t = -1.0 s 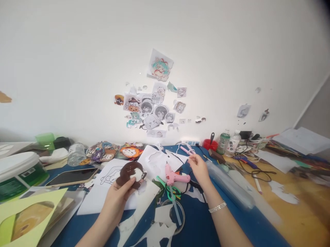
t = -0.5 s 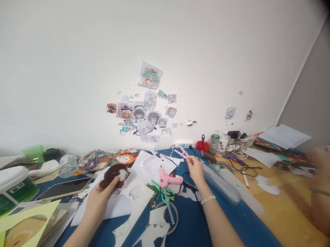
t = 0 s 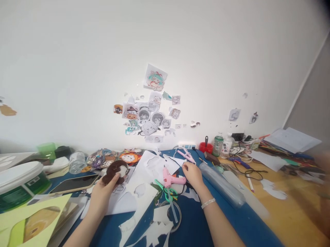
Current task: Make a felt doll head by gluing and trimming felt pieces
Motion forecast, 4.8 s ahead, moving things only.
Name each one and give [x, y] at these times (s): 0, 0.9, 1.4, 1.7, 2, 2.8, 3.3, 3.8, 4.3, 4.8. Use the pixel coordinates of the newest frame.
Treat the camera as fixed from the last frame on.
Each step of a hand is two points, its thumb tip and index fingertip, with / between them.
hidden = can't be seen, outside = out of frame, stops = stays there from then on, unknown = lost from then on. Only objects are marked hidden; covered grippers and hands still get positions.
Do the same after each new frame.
brown and white felt doll head: [117, 172] [118, 172] [121, 178] [125, 181] [143, 188] [137, 185] [136, 190] [145, 188] [141, 192] [134, 189]
green scissors: [165, 190] [156, 188] [164, 177] [165, 173] [152, 181] [132, 197] [147, 180] [154, 178] [148, 184] [144, 195]
left hand: [119, 173]/[118, 171] [119, 174]/[118, 170] [123, 175]/[123, 172] [123, 176]/[125, 174] [138, 182]/[141, 180] [133, 179]/[137, 177] [136, 184]/[137, 186] [148, 192]/[150, 186] [146, 188]/[147, 184] [137, 183]/[139, 180]
right hand: [185, 166]/[183, 169] [163, 192]/[163, 195] [176, 166]/[175, 173] [180, 163]/[179, 170] [168, 171]/[161, 179] [151, 190]/[141, 185] [155, 187]/[154, 178] [153, 189]/[157, 177] [148, 200]/[151, 184] [152, 214]/[144, 197]

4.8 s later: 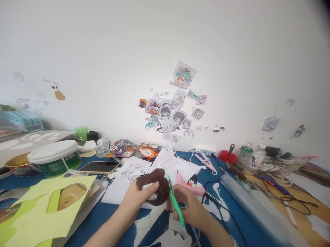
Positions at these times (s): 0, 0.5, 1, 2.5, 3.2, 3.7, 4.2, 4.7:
brown and white felt doll head: [156, 186] [158, 191] [157, 190] [157, 192] [157, 191] [157, 193] stops
left hand: [160, 180]/[160, 177] [163, 184]/[163, 181] [162, 182]/[162, 178] [163, 186]/[163, 183] [162, 185]/[163, 181] [163, 188]/[164, 186] [162, 191]/[164, 190] [164, 188]/[164, 187]
right hand: [172, 219]/[165, 197] [169, 214]/[166, 199] [171, 215]/[164, 199] [168, 216]/[167, 205] [167, 214]/[164, 202] [168, 215]/[165, 202] [169, 218]/[165, 205] [165, 215]/[163, 202]

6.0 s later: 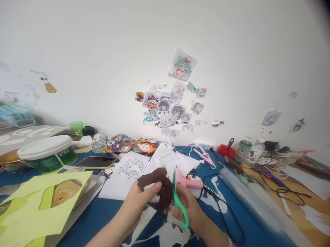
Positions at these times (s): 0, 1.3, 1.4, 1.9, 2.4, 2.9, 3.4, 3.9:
brown and white felt doll head: [158, 189] [155, 186] [155, 186] [152, 179] [167, 183] [162, 192] [158, 186] [149, 175]
green scissors: [176, 197] [174, 196] [174, 197] [175, 187] [187, 172] [183, 179] [174, 185] [169, 198]
left hand: [163, 180]/[163, 177] [162, 179]/[160, 174] [161, 179]/[160, 173] [155, 171]/[153, 164] [159, 182]/[168, 176] [169, 185]/[170, 186] [170, 188]/[166, 188] [161, 179]/[156, 179]
right hand: [173, 212]/[161, 197] [166, 215]/[165, 203] [165, 214]/[164, 202] [167, 202]/[167, 188] [179, 179]/[179, 175] [176, 187]/[174, 178] [163, 194]/[166, 188] [160, 212]/[159, 195]

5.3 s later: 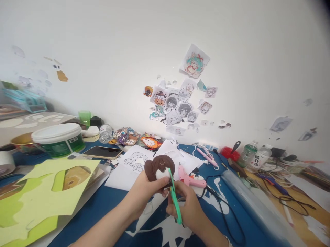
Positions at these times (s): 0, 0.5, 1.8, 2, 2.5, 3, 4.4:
brown and white felt doll head: [160, 172] [161, 172] [156, 182] [156, 183] [158, 185] [158, 185] [160, 188]
left hand: [172, 176]/[169, 173] [171, 176]/[169, 175] [163, 169]/[159, 168] [165, 173]/[158, 169] [169, 178]/[164, 177] [170, 176]/[165, 176] [171, 179]/[167, 179]
right hand: [167, 209]/[165, 194] [165, 206]/[165, 194] [163, 216]/[165, 197] [163, 216]/[165, 184] [164, 214]/[166, 187] [163, 213]/[166, 203] [167, 214]/[167, 201]

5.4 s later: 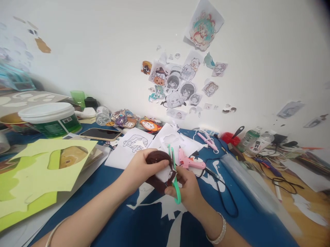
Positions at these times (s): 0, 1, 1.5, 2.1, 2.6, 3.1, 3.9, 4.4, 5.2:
brown and white felt doll head: [160, 170] [162, 172] [169, 163] [160, 150] [161, 152] [162, 150] [159, 154] [163, 156] [163, 158]
green scissors: [175, 176] [177, 175] [190, 160] [178, 169] [177, 174] [179, 169] [178, 167] [180, 166] [181, 168]
left hand: [172, 161]/[167, 162] [173, 164]/[167, 165] [170, 154]/[171, 155] [171, 159]/[167, 160] [172, 160]/[169, 164] [166, 150]/[167, 158] [165, 153]/[163, 147] [169, 156]/[167, 151] [171, 157]/[168, 151]
right hand: [165, 192]/[164, 178] [168, 197]/[166, 175] [177, 166]/[179, 160] [170, 179]/[167, 168] [171, 187]/[165, 175] [171, 179]/[169, 171] [171, 179]/[168, 170] [174, 175]/[167, 167] [174, 177]/[166, 164]

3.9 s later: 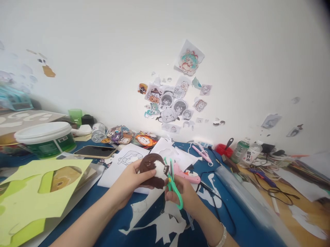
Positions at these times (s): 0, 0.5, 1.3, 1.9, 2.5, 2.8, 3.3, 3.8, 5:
brown and white felt doll head: [154, 171] [157, 172] [158, 175] [158, 175] [153, 183] [153, 183] [153, 183] [154, 185] [160, 182]
green scissors: [173, 183] [174, 182] [175, 184] [175, 184] [170, 190] [170, 191] [169, 189] [170, 189] [177, 179]
left hand: [159, 169]/[157, 163] [163, 172]/[162, 167] [165, 173]/[162, 167] [165, 173]/[164, 167] [163, 175]/[158, 169] [163, 176]/[158, 174] [164, 175]/[157, 175] [165, 175]/[158, 174] [167, 174]/[164, 174]
right hand: [165, 196]/[163, 187] [167, 191]/[162, 183] [168, 194]/[161, 181] [166, 194]/[164, 182] [159, 205]/[162, 196] [159, 205]/[160, 194] [158, 203]/[160, 191] [162, 204]/[160, 190] [168, 186]/[169, 181]

